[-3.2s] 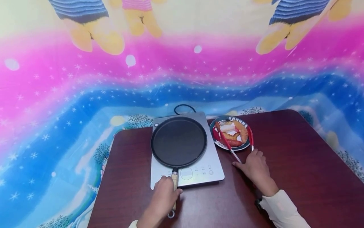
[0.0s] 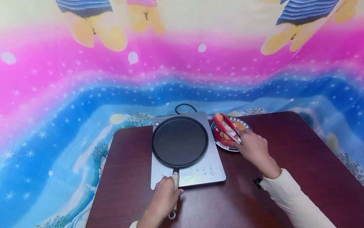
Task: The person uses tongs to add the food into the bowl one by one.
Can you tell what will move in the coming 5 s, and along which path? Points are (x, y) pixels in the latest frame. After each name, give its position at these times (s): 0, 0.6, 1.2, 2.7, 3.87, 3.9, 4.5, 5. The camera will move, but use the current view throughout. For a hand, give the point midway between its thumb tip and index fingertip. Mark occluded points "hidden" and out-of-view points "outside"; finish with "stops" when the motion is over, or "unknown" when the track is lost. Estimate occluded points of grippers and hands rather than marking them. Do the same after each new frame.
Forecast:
red-tipped metal tongs: (235, 135) (210, 126) (197, 122) (195, 123) (243, 122) (244, 122) (254, 129) (253, 125)
orange fried chicken drumstick: (221, 120) (192, 120) (180, 120) (176, 123) stops
right hand: (238, 140) (218, 131) (205, 123) (205, 123) (248, 124) (249, 124) (259, 130) (258, 126)

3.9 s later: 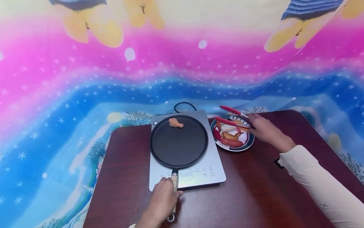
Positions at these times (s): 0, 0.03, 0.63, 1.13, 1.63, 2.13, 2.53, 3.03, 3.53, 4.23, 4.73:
red-tipped metal tongs: (245, 122) (245, 122) (255, 128) (254, 125) (252, 125) (252, 125) (254, 125) (256, 123) (254, 121) (246, 121) (237, 122)
white shrimp with pink tail: (229, 128) (229, 128) (229, 128) (229, 128) (229, 127) (228, 128) (230, 125) (229, 122) (227, 120) (219, 120) (209, 121)
right hand: (250, 123) (251, 123) (260, 129) (259, 126) (257, 125) (258, 126) (260, 126) (262, 124) (259, 122) (250, 122) (240, 124)

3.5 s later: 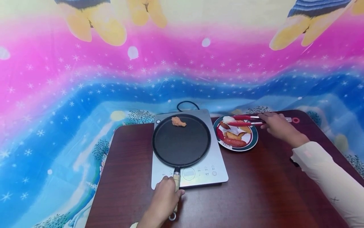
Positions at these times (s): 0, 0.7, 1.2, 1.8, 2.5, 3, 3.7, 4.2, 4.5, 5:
red-tipped metal tongs: (258, 120) (250, 120) (240, 122) (226, 122) (214, 124) (209, 125) (209, 126) (210, 127) (213, 128) (242, 124)
white shrimp with pink tail: (230, 120) (222, 119) (211, 120) (198, 119) (192, 119) stops
right hand: (263, 121) (254, 121) (244, 123) (230, 127) (220, 129) (215, 130) (215, 131) (215, 131) (218, 133) (247, 128)

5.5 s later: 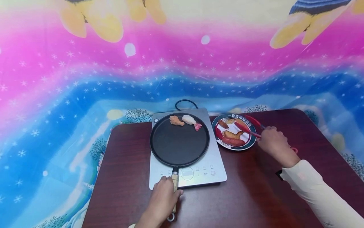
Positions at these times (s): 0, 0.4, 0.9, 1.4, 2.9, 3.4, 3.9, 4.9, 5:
red-tipped metal tongs: (260, 132) (259, 133) (258, 133) (258, 134) (259, 132) (261, 131) (258, 131) (237, 127) (233, 126)
flat golden-brown food piece: (242, 122) (242, 122) (242, 122) (241, 125) (240, 125) (240, 124) (236, 122) (212, 118) (209, 117)
right hand: (266, 139) (265, 140) (263, 141) (263, 141) (265, 142) (265, 140) (262, 137) (240, 130) (237, 129)

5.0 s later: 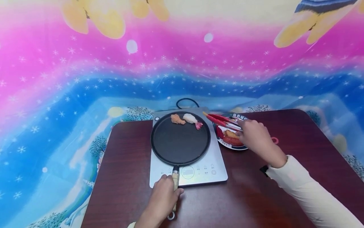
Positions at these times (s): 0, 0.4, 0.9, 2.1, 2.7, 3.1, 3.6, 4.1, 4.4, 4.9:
red-tipped metal tongs: (235, 125) (214, 128) (196, 130) (188, 132) (188, 131) (188, 130) (209, 115) (252, 116) (258, 119) (254, 119)
flat golden-brown food piece: (210, 117) (190, 120) (174, 126) (170, 128) stops
right hand: (238, 129) (221, 130) (201, 133) (192, 135) (192, 133) (191, 132) (214, 119) (255, 117) (263, 119) (259, 119)

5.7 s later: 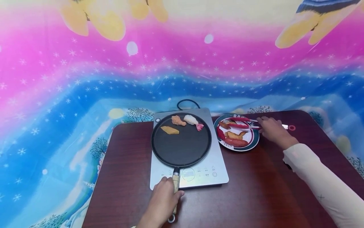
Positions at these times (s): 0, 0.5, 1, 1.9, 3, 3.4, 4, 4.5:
red-tipped metal tongs: (257, 124) (260, 123) (259, 124) (234, 127) (212, 131) (212, 131) (214, 130) (246, 121)
small brown and yellow mussel-like food piece: (233, 122) (234, 121) (232, 120) (204, 124) (188, 131) stops
right hand: (261, 126) (265, 125) (264, 125) (240, 128) (218, 134) (218, 134) (220, 130) (250, 123)

